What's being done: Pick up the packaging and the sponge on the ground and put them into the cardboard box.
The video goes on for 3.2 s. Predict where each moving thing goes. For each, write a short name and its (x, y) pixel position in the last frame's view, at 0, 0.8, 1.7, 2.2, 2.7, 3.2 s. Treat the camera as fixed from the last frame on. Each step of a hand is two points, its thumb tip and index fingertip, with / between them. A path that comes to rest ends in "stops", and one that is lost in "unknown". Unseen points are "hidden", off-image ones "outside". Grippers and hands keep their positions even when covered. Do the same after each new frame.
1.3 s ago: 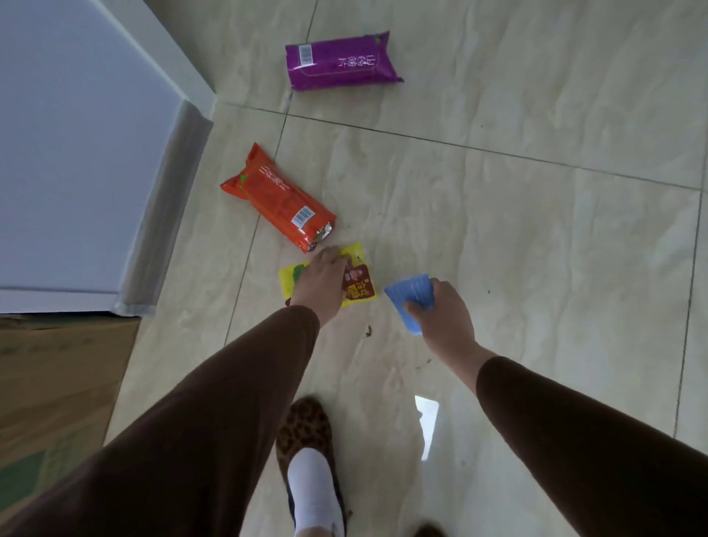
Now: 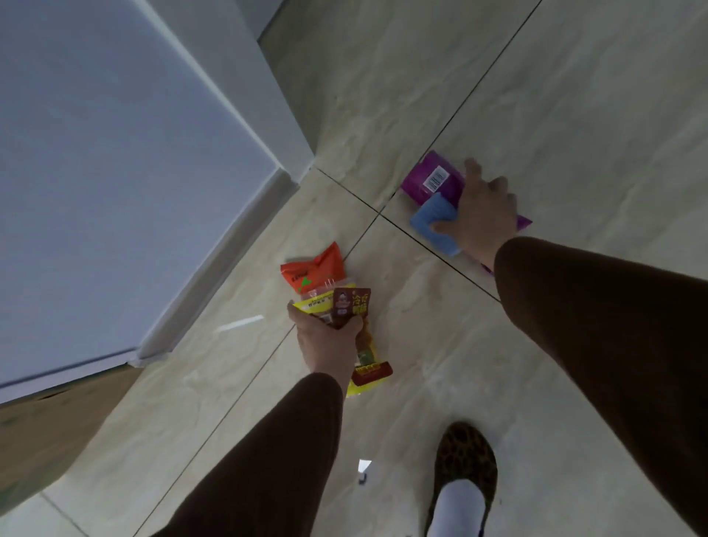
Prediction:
orange snack bag: (317, 277) (297, 371) outside outside outside outside
yellow and brown snack wrappers: (346, 332) (270, 475) outside outside outside outside
blue sponge: (436, 223) (435, 470) outside outside outside outside
purple snack bag: (454, 197) (471, 462) outside outside outside outside
left hand: (361, 317)/(312, 301) (298, 469)/(259, 397) outside outside outside outside
right hand: (434, 223)/(471, 171) (424, 469)/(484, 434) outside outside outside outside

